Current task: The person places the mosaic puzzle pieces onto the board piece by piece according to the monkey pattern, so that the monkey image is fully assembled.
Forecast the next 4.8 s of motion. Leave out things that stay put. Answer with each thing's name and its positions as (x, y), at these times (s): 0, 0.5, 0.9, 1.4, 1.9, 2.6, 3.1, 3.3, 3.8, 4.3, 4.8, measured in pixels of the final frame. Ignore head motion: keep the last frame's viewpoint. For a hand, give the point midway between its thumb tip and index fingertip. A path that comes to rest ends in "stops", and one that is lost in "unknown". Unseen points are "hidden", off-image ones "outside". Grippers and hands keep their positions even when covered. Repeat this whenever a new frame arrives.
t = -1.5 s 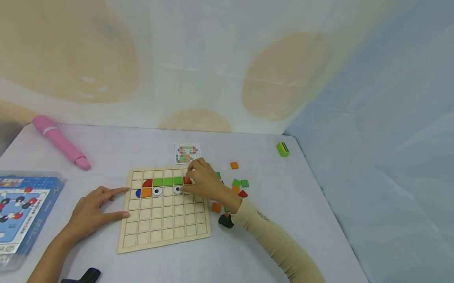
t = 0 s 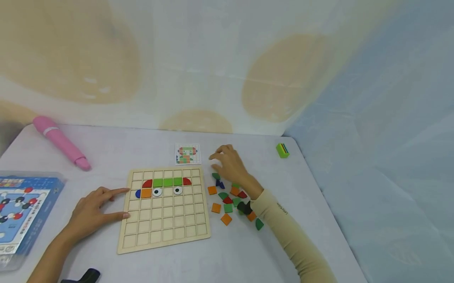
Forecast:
orange square tile: (234, 167) (234, 167) (214, 174) (188, 189) stops
right hand: (211, 165) (236, 168) (216, 176) (190, 190) (189, 190) (201, 185) (230, 183) (230, 184) (225, 181) (225, 184) (221, 183)

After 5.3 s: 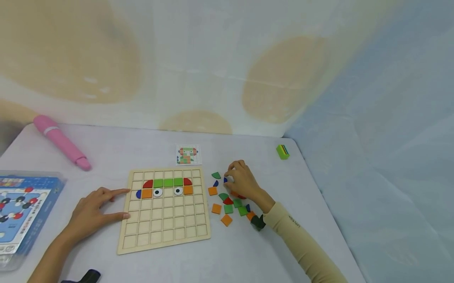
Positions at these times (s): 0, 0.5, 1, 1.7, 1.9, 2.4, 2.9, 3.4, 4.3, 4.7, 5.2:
blue semicircle tile: (226, 180) (212, 183) (196, 188) (196, 190) hidden hidden hidden (196, 189) stops
right hand: (225, 181) (212, 187) (197, 189) (190, 190) (188, 194) (187, 196) (188, 197) (199, 188) (242, 191) (243, 194) (224, 197)

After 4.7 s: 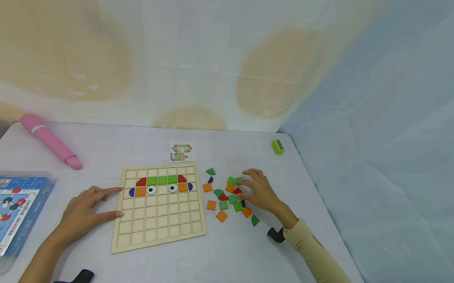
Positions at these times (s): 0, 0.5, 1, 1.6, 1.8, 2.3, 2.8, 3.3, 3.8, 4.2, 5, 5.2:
red quarter-circle tile: (223, 197) (223, 197) (223, 197) (223, 197) (223, 197) (223, 197) (223, 197) (222, 196) (220, 196) (199, 192) (140, 202) (140, 202)
right hand: (237, 190) (218, 193) (197, 195) (197, 193) (207, 185) (216, 181) (226, 184) (225, 197) (222, 198) (200, 193) (143, 202) (142, 201)

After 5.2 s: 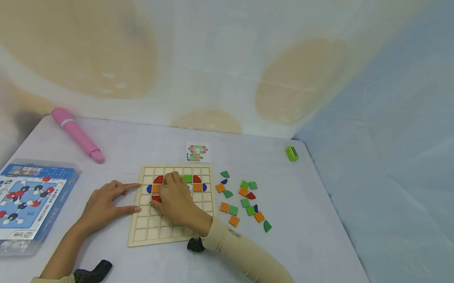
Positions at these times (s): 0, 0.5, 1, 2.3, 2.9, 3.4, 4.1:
right hand: (158, 198) (157, 212) (156, 208) (172, 205) (221, 196) (240, 184) unknown

